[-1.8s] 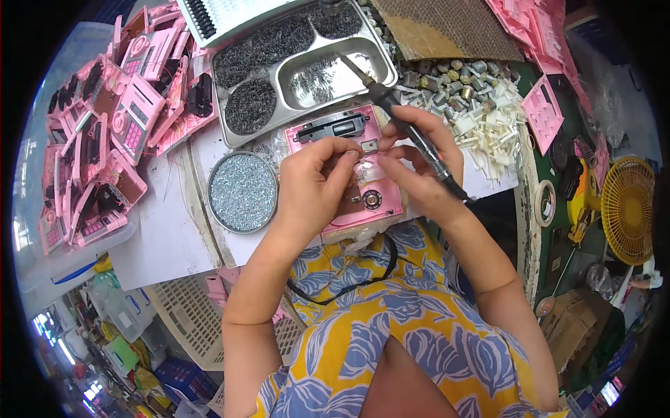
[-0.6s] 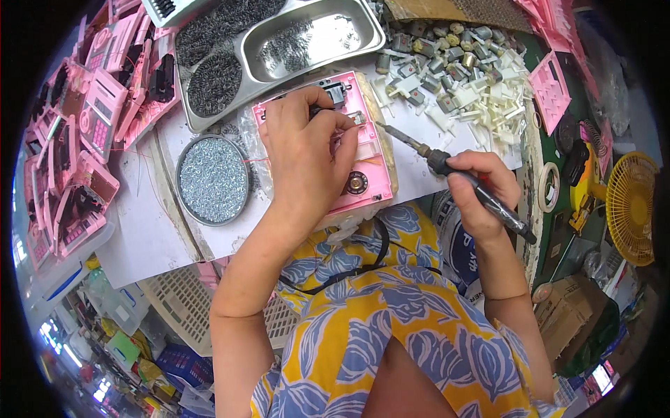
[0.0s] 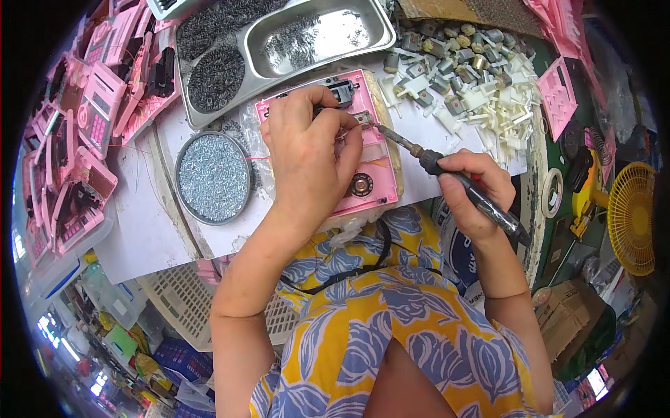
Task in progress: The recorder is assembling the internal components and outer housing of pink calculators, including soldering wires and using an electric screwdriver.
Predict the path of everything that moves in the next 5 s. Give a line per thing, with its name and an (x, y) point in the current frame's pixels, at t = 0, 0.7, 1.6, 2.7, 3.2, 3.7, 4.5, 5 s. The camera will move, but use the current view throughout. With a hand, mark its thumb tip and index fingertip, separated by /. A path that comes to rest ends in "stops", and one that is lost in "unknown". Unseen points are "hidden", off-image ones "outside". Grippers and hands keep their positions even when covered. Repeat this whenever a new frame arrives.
black soldering iron: (448, 172) (455, 179) (445, 169) (478, 164) (394, 98) (344, 87) (421, 102) (428, 152)
left hand: (353, 133)/(346, 125) (353, 130)/(346, 122) (357, 126)/(349, 116) (288, 164)/(272, 150) (327, 125)/(324, 118) (321, 120)/(324, 110) (316, 125)/(307, 125) (314, 122)/(305, 125)
right hand: (436, 181)/(442, 163) (440, 184)/(450, 167) (429, 174)/(437, 157) (471, 170)/(480, 154) (369, 123)/(359, 71) (326, 112)/(303, 56) (396, 125)/(405, 80) (412, 157)/(408, 132)

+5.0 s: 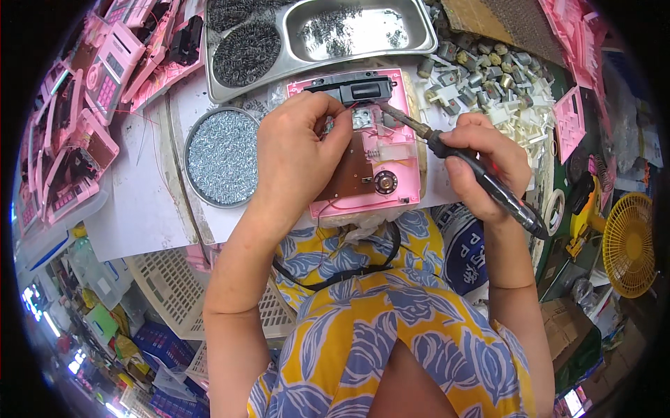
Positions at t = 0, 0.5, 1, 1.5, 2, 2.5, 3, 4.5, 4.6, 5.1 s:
black soldering iron: (461, 159) (447, 156) (450, 159) (446, 153) (444, 150) (455, 154) (488, 153) (478, 182) stops
left hand: (345, 114)/(335, 115) (344, 118)/(336, 118) (345, 117)/(337, 117) (346, 116)/(336, 117) (347, 112)/(337, 112) (345, 110)/(337, 111) (342, 113)/(336, 105) (381, 130)/(379, 122) (381, 135)/(377, 127) (383, 134)/(378, 127)
right hand: (444, 161)/(444, 137) (429, 157)/(428, 135) (435, 163)/(432, 145) (429, 155)/(426, 137) (426, 151)/(422, 134) (436, 156)/(433, 134) (478, 157)/(480, 131) (464, 183)/(469, 166) (463, 182)/(468, 165) (466, 181)/(471, 160)

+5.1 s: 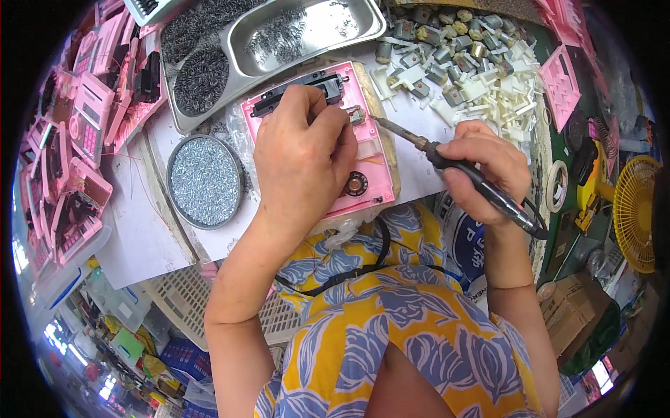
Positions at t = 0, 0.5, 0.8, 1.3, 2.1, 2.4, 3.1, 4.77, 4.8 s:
black soldering iron: (457, 166) (469, 162) (558, 164) (618, 203) hidden hidden hidden hidden hidden
left hand: (347, 133)/(338, 128) (344, 134)/(337, 128) (335, 144)/(326, 126) (299, 174)/(290, 161) (327, 131)/(340, 115) (338, 128)/(350, 115) (295, 126)/(283, 118) (334, 154)/(334, 140) (333, 158)/(335, 143)
right hand: (442, 170)/(442, 147) (457, 167)/(459, 141) (558, 162)/(564, 144) (620, 180)/(621, 177) (518, 144)/(514, 111) (480, 138)/(473, 113) (440, 148)/(434, 133) (359, 110)/(378, 105) (357, 109)/(377, 103)

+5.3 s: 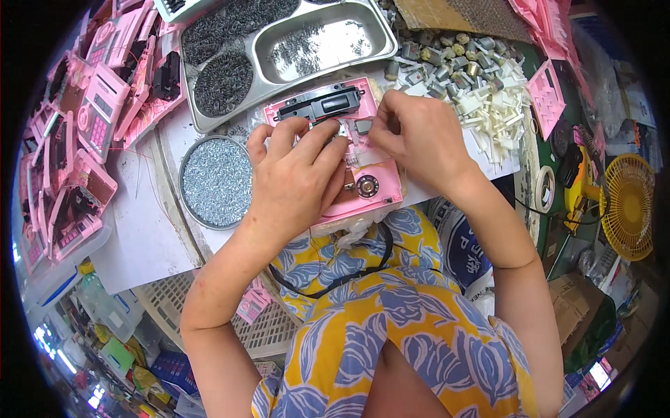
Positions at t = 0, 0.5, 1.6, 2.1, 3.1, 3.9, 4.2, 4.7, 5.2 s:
black soldering iron: hidden hidden hidden hidden hidden (454, 146) (393, 127) (390, 124) (436, 143)
left hand: (337, 167)/(344, 140) (355, 167)/(362, 126) (327, 179)/(331, 139) (321, 206)/(342, 141) (355, 172)/(350, 168) (354, 172)/(353, 167) (357, 171)/(356, 167) (353, 169)/(351, 167) (358, 170)/(356, 165)
right hand: (376, 124)/(386, 120) (379, 124)/(386, 124) (376, 129)/(381, 124) (534, 73)/(528, 66) (594, 162)/(591, 166) (428, 167)/(440, 130) (380, 163)/(378, 126) (377, 158)/(372, 120) (408, 172)/(423, 141)

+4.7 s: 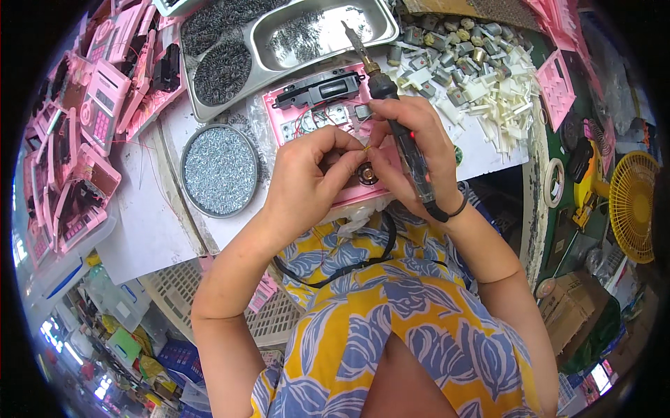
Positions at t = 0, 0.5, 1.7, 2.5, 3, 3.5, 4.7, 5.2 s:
black soldering iron: (392, 110) (439, 129) (458, 202) (474, 200) (460, 205) (464, 203) hidden hidden
left hand: (355, 156)/(354, 154) (360, 158)/(358, 152) (364, 163)/(366, 152) (363, 169)/(370, 157) (371, 168)/(365, 159) (368, 171)/(364, 162) (308, 141)/(306, 122) (348, 135)/(357, 117)
right hand: (379, 145)/(371, 105) (410, 159)/(425, 127) (449, 207)/(445, 186) (465, 205)/(463, 183) (447, 211)/(443, 191) (454, 208)/(450, 185) (388, 214)/(388, 185) (403, 143)/(404, 128)

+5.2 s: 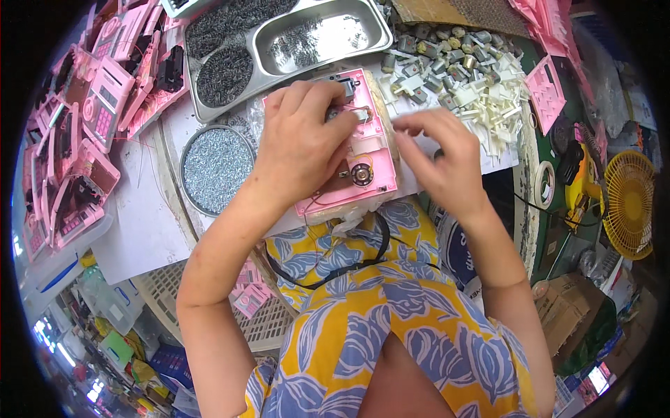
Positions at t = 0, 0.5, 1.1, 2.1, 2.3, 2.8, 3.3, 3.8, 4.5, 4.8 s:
pink plastic back cover: hidden hidden (555, 2) (339, 133) (329, 139) (319, 145) (322, 140) stops
gray electric screwdriver: hidden hidden hidden hidden hidden hidden outside (508, 150) (546, 167) (522, 197)
left hand: (345, 137)/(353, 120) (319, 177)/(335, 133) (307, 193)/(327, 139) (319, 168)/(271, 108) (302, 170)/(269, 122) (285, 187)/(271, 158) (220, 150)/(213, 161) (324, 178)/(319, 172) (331, 186)/(322, 180) (366, 181)/(340, 186)
right hand: (397, 145)/(398, 131) (383, 111)/(394, 101) unknown

